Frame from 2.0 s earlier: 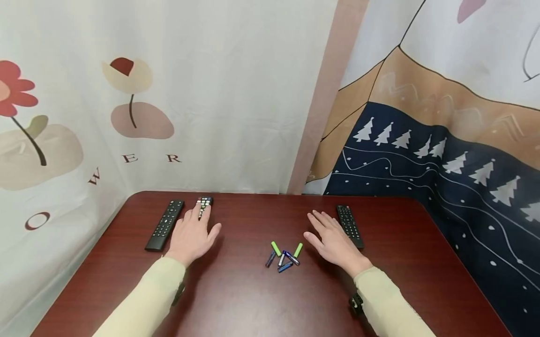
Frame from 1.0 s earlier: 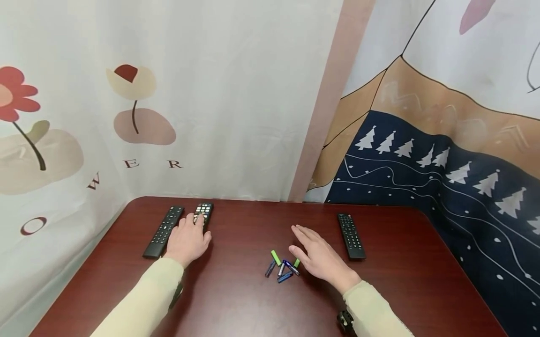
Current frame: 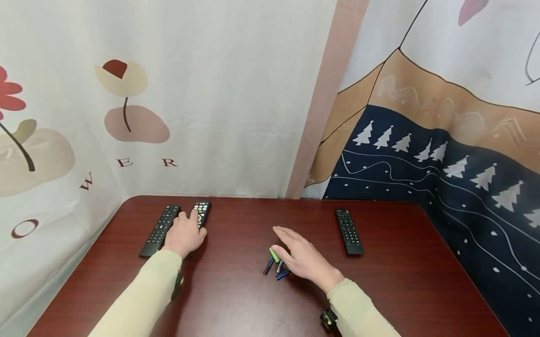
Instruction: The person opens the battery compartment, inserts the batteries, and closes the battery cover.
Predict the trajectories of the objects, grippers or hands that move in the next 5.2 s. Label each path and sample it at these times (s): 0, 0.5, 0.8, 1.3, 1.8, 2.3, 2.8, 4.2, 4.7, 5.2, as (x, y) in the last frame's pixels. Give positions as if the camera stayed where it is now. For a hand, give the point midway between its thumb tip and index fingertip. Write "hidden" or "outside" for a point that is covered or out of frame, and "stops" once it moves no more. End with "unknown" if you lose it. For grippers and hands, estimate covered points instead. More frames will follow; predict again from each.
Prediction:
black remote control with white buttons: (201, 215) (205, 214) (206, 214) (215, 220) (223, 223) (235, 224) (244, 226) (244, 226) (250, 225) (252, 225)
black battery cover: hidden hidden hidden hidden hidden (237, 240) (246, 243) (246, 242) (250, 241) (251, 241)
left hand: (189, 220) (193, 217) (195, 217) (204, 216) (213, 212) (223, 211) (232, 211) (234, 209) (240, 208) (244, 208)

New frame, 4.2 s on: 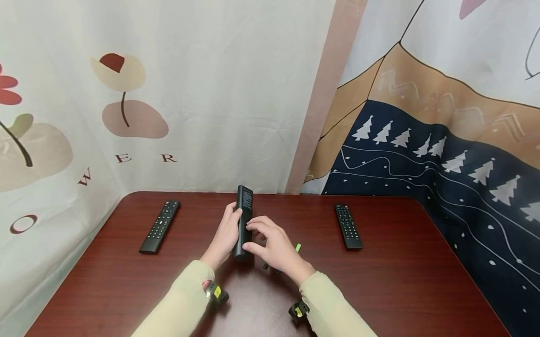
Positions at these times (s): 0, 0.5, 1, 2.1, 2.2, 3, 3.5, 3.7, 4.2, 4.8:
black battery cover: (246, 238) (250, 236) (251, 236) (248, 230) (248, 230) (250, 230) (250, 230) (252, 230) (255, 229) (267, 231)
right hand: (237, 238) (241, 233) (243, 233) (239, 225) (239, 226) (241, 226) (242, 224) (244, 224) (247, 221) (258, 222)

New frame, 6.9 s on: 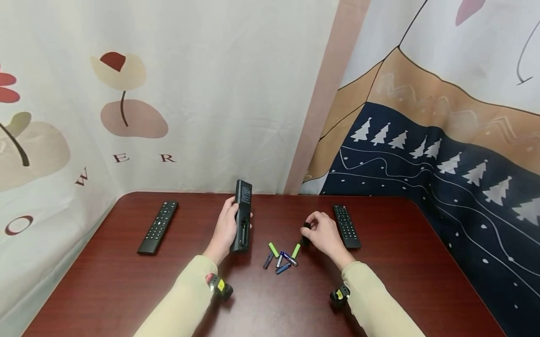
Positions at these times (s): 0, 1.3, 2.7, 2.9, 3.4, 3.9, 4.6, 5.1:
black battery cover: (305, 235) (314, 245) (314, 247) hidden hidden hidden hidden hidden
right hand: (298, 227) (307, 238) (306, 238) (303, 237) (294, 241) (290, 245) stops

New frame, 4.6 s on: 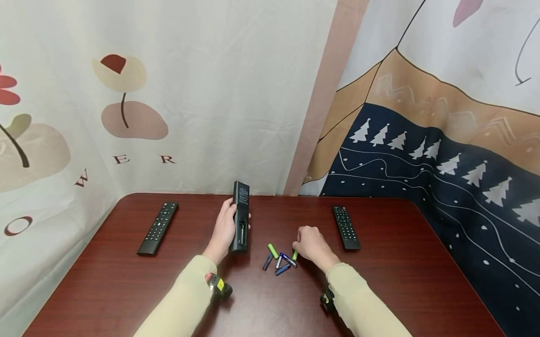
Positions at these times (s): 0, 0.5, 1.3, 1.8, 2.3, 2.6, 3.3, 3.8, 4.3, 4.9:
green battery: (295, 254) (298, 254) (298, 251) (293, 245) (289, 244) (286, 243) (278, 243) (272, 242) (267, 240) (263, 238)
right hand: (290, 245) (291, 245) (291, 241) (287, 235) (283, 233) (279, 233) (272, 232) (266, 232) (261, 230) (258, 227)

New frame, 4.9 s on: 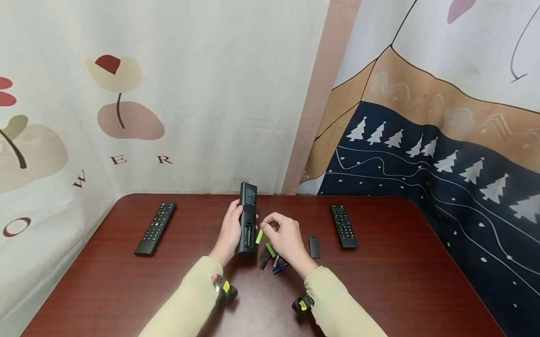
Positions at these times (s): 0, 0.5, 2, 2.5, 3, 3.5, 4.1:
green battery: (260, 237) (257, 237) (252, 236) (251, 237) (249, 235) stops
right hand: (255, 226) (252, 225) (246, 225) (243, 226) (243, 228) (241, 230) (238, 231)

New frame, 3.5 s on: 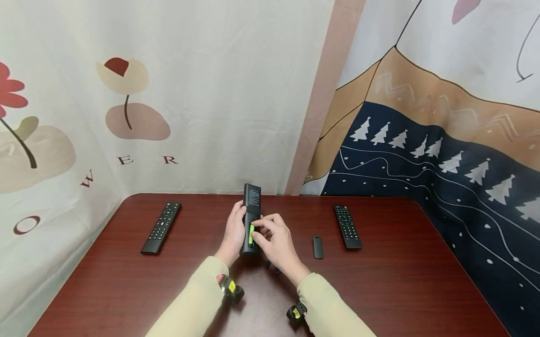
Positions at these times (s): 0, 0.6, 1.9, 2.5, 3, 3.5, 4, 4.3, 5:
right hand: (245, 229) (242, 230) (242, 230) (247, 231) (253, 234) (259, 242) (262, 247) stops

